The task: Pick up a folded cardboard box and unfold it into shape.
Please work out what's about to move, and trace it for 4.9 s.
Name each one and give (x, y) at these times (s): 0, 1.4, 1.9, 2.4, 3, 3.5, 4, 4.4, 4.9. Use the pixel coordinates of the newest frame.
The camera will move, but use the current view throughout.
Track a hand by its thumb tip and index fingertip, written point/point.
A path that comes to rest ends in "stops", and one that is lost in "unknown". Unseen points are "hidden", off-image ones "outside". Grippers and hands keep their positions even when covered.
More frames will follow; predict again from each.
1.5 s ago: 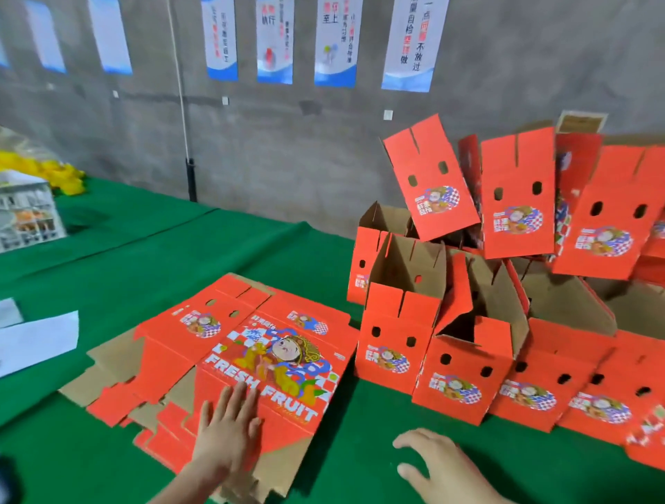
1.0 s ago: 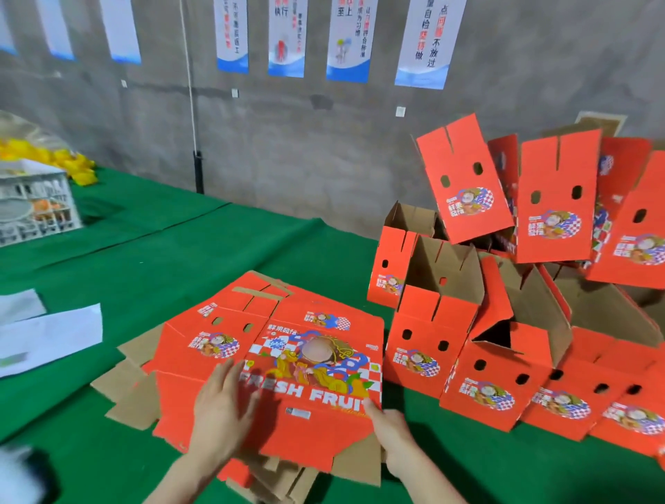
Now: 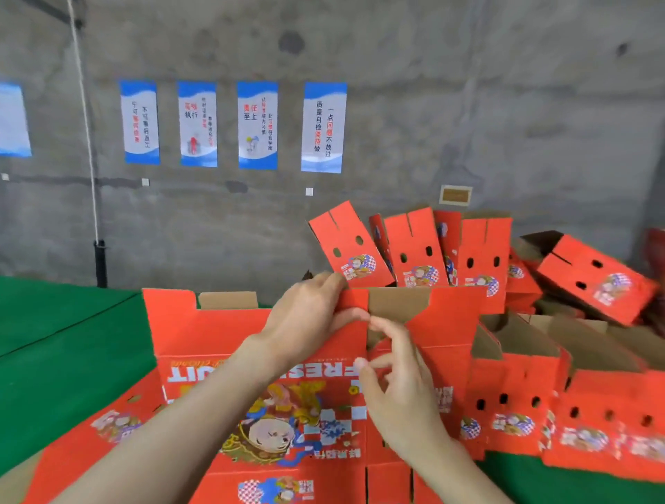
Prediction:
red Fresh Fruit cardboard box: (312, 400) (562, 466) (613, 469) (614, 473) (593, 502) outside outside (554, 501) (555, 489)
right hand: (356, 362)/(363, 321) (659, 441)/(660, 417) outside outside outside outside (583, 443)/(559, 397) (552, 435)/(541, 383) (597, 406)/(577, 369)

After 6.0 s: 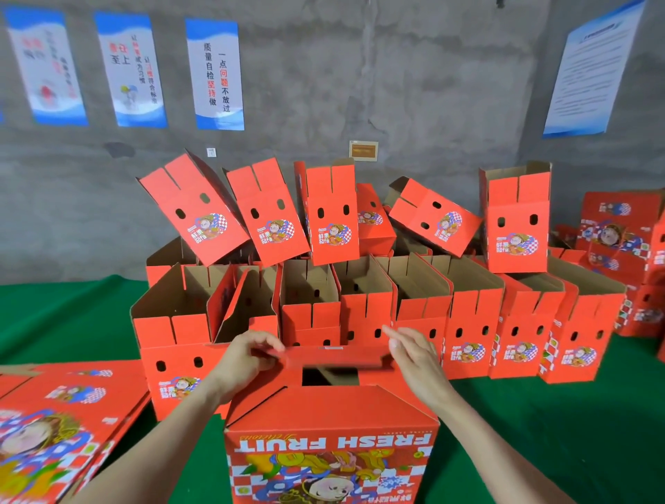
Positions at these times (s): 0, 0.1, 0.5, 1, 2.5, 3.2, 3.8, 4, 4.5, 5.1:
red Fresh Fruit cardboard box: (330, 431) (330, 433) (331, 434) (332, 435) (369, 429) (410, 471) (424, 460) (415, 459) (478, 345) (483, 210)
left hand: (264, 367)/(282, 356) (258, 365)/(284, 367) (301, 385)/(288, 335) (303, 386)/(292, 341) (269, 402)/(273, 401) (362, 423)/(372, 360) (368, 364)/(356, 355) (371, 362)/(359, 350) (451, 200)/(402, 217) (409, 195)/(411, 158)
right hand: (390, 339)/(379, 327) (385, 344)/(369, 347) (366, 382)/(366, 339) (362, 385)/(364, 339) (461, 438)/(434, 376) outside/(410, 480) outside/(429, 444) outside/(420, 436) (466, 391)/(478, 319) (460, 266)/(460, 232)

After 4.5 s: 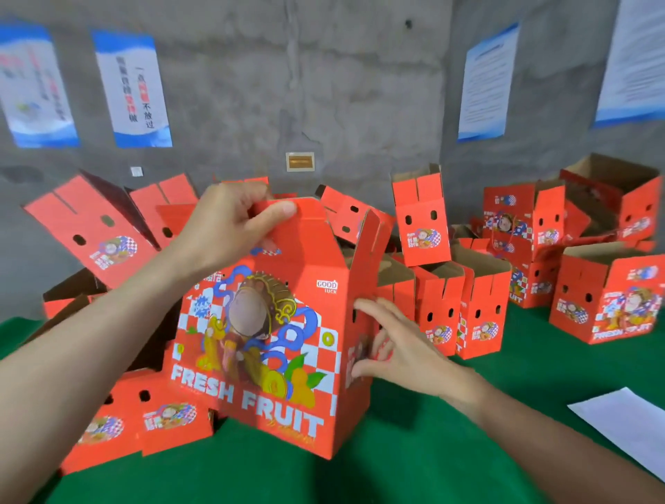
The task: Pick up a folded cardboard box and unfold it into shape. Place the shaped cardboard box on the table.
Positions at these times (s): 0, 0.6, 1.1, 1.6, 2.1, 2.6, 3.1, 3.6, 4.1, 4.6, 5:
red Fresh Fruit cardboard box: (275, 327) (351, 154) (381, 196) (404, 209) (412, 210) (395, 234) stops
left hand: (294, 204)/(265, 223) (293, 202)/(291, 168) (314, 280)/(318, 273) (317, 291)/(322, 288) (318, 290)/(323, 288) (299, 298)/(300, 279) (145, 362)/(151, 353) outside outside outside outside
right hand: (347, 375)/(347, 308) (351, 263)/(344, 232) (388, 236)/(375, 216) (413, 243)/(408, 215) (400, 253)/(408, 221) (360, 241)/(363, 220) (260, 244)/(262, 238) outside outside outside outside

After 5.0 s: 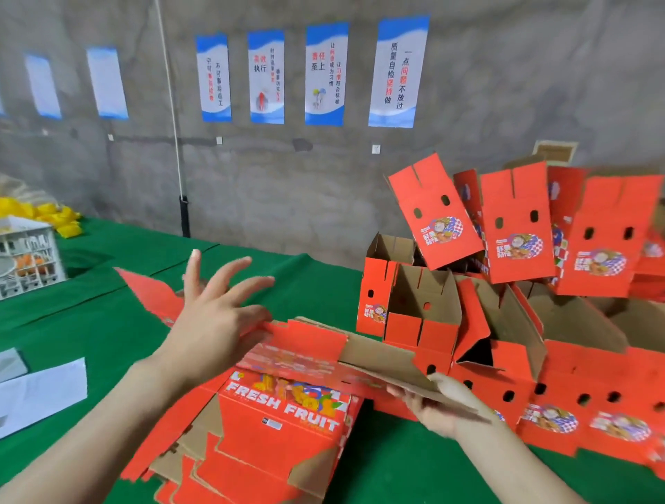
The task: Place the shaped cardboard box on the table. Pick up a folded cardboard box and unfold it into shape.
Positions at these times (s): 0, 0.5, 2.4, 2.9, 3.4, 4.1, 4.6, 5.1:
red Fresh Fruit cardboard box: (301, 355) (529, 408) outside outside outside outside outside outside
left hand: (269, 333)/(264, 321) (442, 328)/(427, 307) (536, 378)/(536, 396) (572, 403)/(589, 409) (575, 451)/(559, 392) (621, 467)/outside (602, 439)/(616, 389) (598, 437)/(596, 378)
right hand: (411, 389)/(398, 386) (578, 350)/(583, 338) outside outside outside outside outside outside

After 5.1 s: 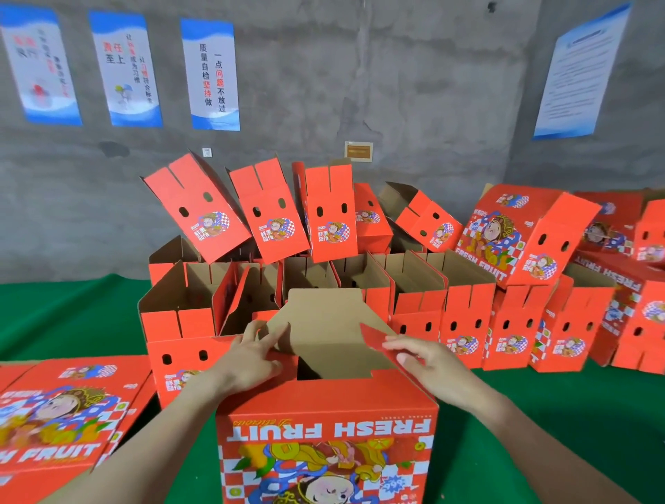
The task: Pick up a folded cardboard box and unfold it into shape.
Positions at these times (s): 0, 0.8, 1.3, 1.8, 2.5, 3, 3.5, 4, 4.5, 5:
red Fresh Fruit cardboard box: (327, 416) (330, 432) (331, 431) (330, 440) (329, 448) (338, 434) (349, 418) (358, 435) (367, 397) (425, 249)
left hand: (277, 363)/(284, 320) (292, 349)/(284, 361) (297, 374)/(292, 332) (297, 383)/(292, 337) (225, 381)/(242, 408) unknown
right hand: (397, 355)/(378, 348) (390, 348)/(382, 336) (366, 375)/(357, 340) (364, 380)/(356, 339) (415, 423)/(416, 447) unknown

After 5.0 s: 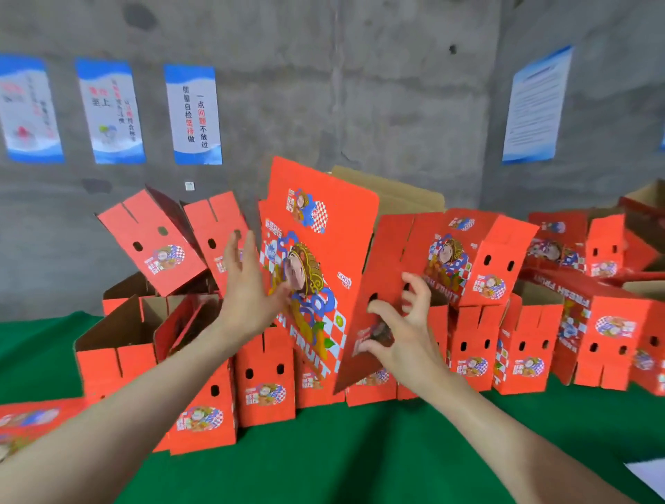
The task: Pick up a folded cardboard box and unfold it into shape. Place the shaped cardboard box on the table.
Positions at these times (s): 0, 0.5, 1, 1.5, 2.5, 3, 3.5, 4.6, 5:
red Fresh Fruit cardboard box: (343, 275) (420, 228) (432, 244) (438, 239) (436, 234) hidden hidden hidden hidden
red Fresh Fruit cardboard box: (31, 421) (31, 421) (31, 421) (31, 421) (31, 421) (31, 421) outside outside outside
left hand: (285, 284)/(252, 230) (356, 318)/(353, 286) (336, 324)/(341, 311) (335, 325)/(338, 310) (308, 313)/(310, 305) (75, 485)/(75, 461) outside outside outside
right hand: (362, 346)/(364, 314) (425, 264)/(421, 238) (436, 277)/(435, 241) (415, 276)/(420, 251) (386, 247)/(389, 232) (139, 437)/(134, 428) outside (47, 461)/(28, 455) (86, 392)/(98, 374)

